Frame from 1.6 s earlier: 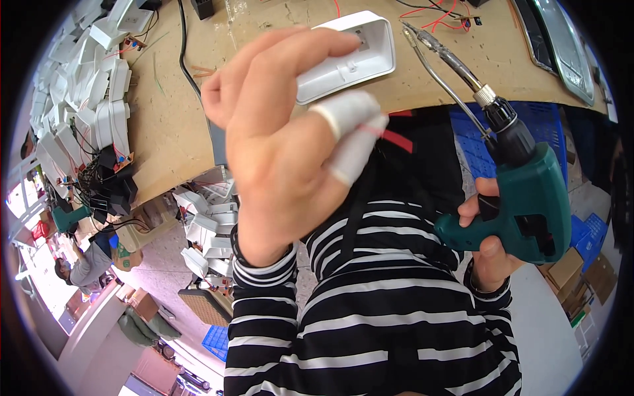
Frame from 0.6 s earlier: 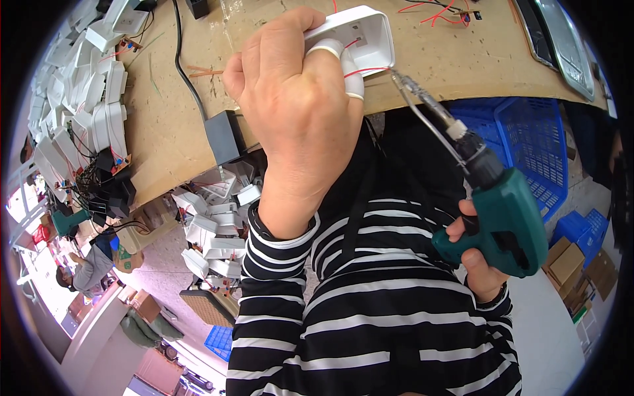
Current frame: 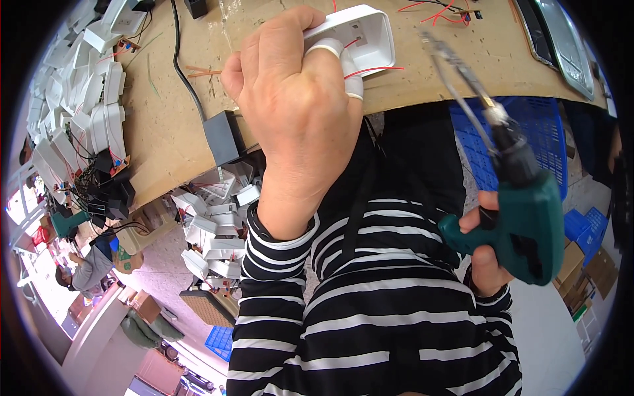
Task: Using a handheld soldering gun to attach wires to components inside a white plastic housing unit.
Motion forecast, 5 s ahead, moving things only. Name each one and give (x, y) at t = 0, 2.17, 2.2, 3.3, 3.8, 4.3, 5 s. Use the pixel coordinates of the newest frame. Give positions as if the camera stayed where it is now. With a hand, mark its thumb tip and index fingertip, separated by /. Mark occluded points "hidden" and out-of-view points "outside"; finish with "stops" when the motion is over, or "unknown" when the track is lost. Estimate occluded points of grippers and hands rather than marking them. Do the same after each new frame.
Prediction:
green soldering gun: (525, 213) (492, 165) (493, 166) (537, 194) (550, 181) (520, 82) (523, 84)
left hand: (339, 64)/(336, 50) (337, 64)/(333, 53) (337, 64)/(333, 53) (346, 74)/(346, 49) (362, 88)/(368, 72) (368, 113)/(376, 92) (370, 114)/(379, 95)
right hand: (471, 260)/(488, 199) (451, 228)/(476, 174) (453, 227)/(473, 179) (490, 247)/(512, 180) (496, 232)/(524, 159) (441, 130)/(477, 58) (441, 109)/(446, 77)

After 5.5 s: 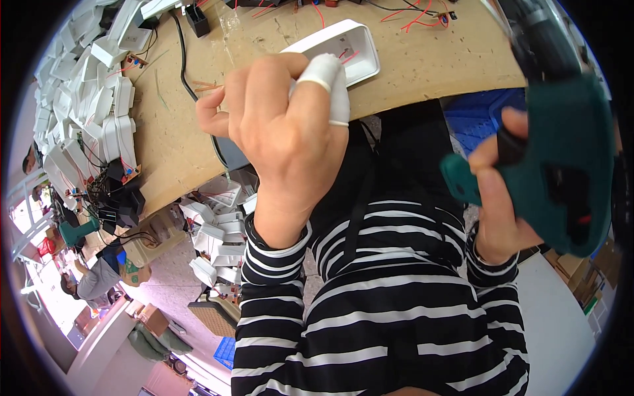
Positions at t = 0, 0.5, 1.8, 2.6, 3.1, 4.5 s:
green soldering gun: (565, 144) (512, 193) (502, 183) (519, 179) (506, 167) (497, 148)
white plastic housing: (332, 57) (339, 51) (336, 49) (355, 51) stops
black box module with red wires: (230, 151) (238, 142) (230, 144) (255, 150) hidden hidden
left hand: (328, 82)/(329, 70) (334, 60)/(335, 48) (326, 62)/(325, 48) (343, 57)/(342, 45) (352, 58)/(354, 45) (352, 57)/(353, 47)
right hand: (482, 171)/(507, 120) (467, 226)/(479, 189) (461, 216)/(466, 184) (470, 219)/(479, 176) (467, 215)/(478, 168) (464, 198)/(476, 150)

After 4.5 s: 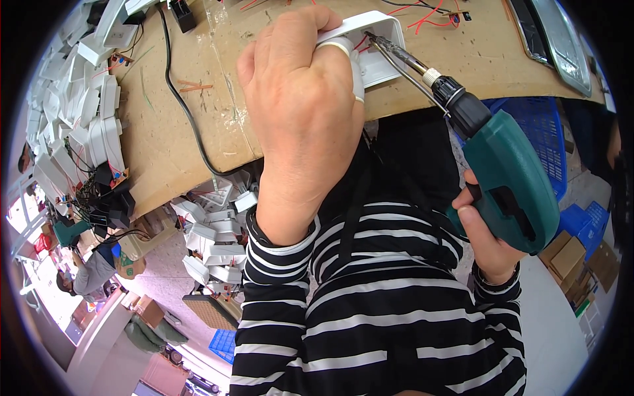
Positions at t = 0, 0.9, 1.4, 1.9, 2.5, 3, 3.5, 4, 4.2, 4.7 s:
green soldering gun: (501, 163) (500, 162) (501, 162) (501, 169) (499, 174) (527, 193) (543, 177) (547, 171) (547, 173) (548, 167)
white plastic housing: (357, 50) (354, 51) (354, 51) (355, 50) (356, 52) (370, 48) (173, 154) (44, 184) (42, 176) (36, 201)
left hand: (351, 57)/(352, 47) (353, 59)/(351, 47) (354, 59)/(351, 47) (352, 58)/(352, 45) (353, 61)/(352, 47) (347, 63)/(341, 53) (158, 176)/(144, 172) (48, 181)/(46, 176) (44, 175)/(42, 171) (28, 205)/(22, 207)
right hand: (463, 211)/(480, 165) (462, 207)/(479, 167) (457, 212)/(474, 165) (457, 217)/(475, 168) (455, 222)/(471, 176) (475, 228)/(498, 182) (500, 214)/(527, 166) (506, 216)/(530, 157) (506, 219)/(531, 159) (506, 209)/(530, 149)

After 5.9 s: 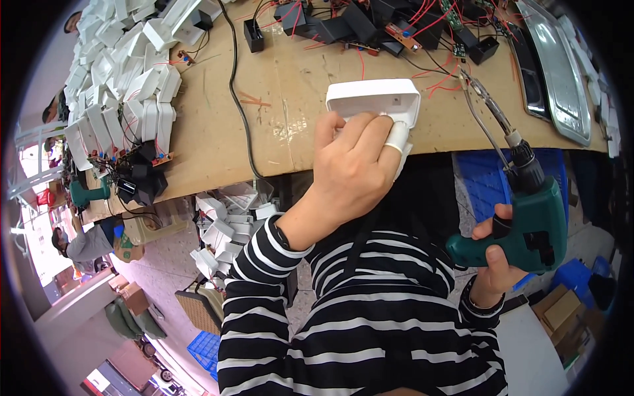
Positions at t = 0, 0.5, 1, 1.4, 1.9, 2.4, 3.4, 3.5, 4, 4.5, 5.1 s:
green soldering gun: (535, 213) (537, 218) (536, 202) (537, 193) (538, 198) (548, 196) (540, 196) (542, 194) (548, 179) (503, 155) (519, 231)
black box module with circuit board and red wires: (185, 57) (185, 57) (203, 42) (215, 32) (194, 30) (216, 185) (401, 252) (400, 250) (385, 192) (374, 125) (383, 107)
left hand: (391, 151)/(388, 143) (294, 98)/(279, 69) (216, 29)/(200, 33) (197, 30)/(194, 32) (184, 22)/(178, 20) (237, 123)/(260, 99) (433, 222)/(442, 221) (433, 222)/(443, 221) (384, 192)/(383, 180) (362, 125)/(361, 113) (372, 115)/(367, 107)
right hand: (494, 247)/(521, 201) (496, 249)/(526, 204) (499, 237)/(527, 192) (501, 230)/(526, 184) (502, 232)/(527, 184) (505, 248)/(523, 178) (463, 210)/(498, 164) (464, 210)/(500, 167) (483, 214)/(522, 153) (464, 200)/(480, 137) (470, 260)/(497, 211)

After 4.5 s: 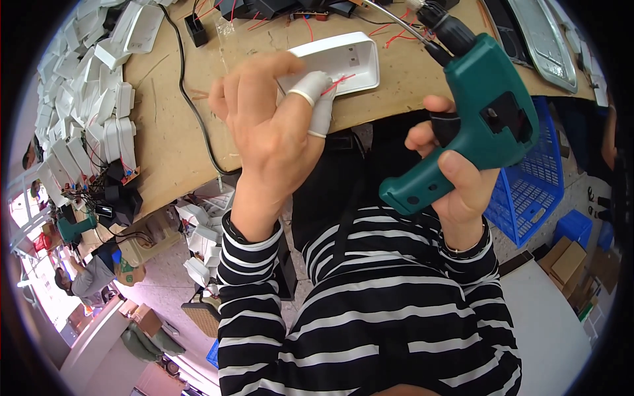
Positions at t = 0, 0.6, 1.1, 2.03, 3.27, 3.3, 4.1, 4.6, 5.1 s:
green soldering gun: (485, 99) (518, 185) (483, 194) (477, 169) (479, 163) (479, 163) (478, 168) (514, 188) (519, 186)
black box module with circuit board and red wires: (327, 89) (334, 69) (334, 72) (324, 76) (327, 73) (327, 73) (309, 85) (321, 77) (330, 71)
left hand: (318, 94)/(312, 80) (328, 81)/(319, 73) (337, 78)/(329, 69) (353, 60)/(345, 55) (329, 75)/(325, 66) (327, 75)/(325, 67) (343, 59)/(337, 59) (340, 67)/(335, 65) (330, 76)/(326, 71)
right hand: (449, 156)/(455, 84) (467, 224)/(489, 165) (436, 236)/(458, 181) (439, 215)/(466, 158) (442, 212)/(464, 161) (442, 212)/(465, 161) (443, 217)/(464, 164) (466, 232)/(493, 173) (472, 229)/(500, 168)

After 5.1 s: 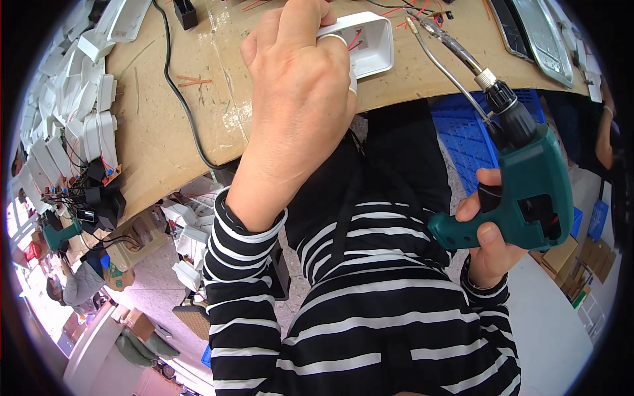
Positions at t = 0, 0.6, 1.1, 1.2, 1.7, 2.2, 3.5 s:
green soldering gun: (532, 178) (530, 121) (534, 118) (535, 117) (537, 119) (532, 171) (494, 152)
black box module with circuit board and red wires: (354, 43) (356, 48) (369, 62) (375, 62) (374, 53) (357, 40) (356, 37)
left hand: (337, 57)/(333, 50) (333, 65)/(335, 52) (332, 85)/(344, 58) (335, 89)/(352, 60) (336, 83)/(357, 59) (349, 51)/(347, 35) (346, 50)/(345, 31)
right hand: (488, 222)/(510, 160) (491, 179)/(503, 103) (496, 175)/(506, 102) (498, 175)/(507, 102) (502, 173)/(511, 103) (492, 216)/(505, 150) (454, 202)/(481, 136)

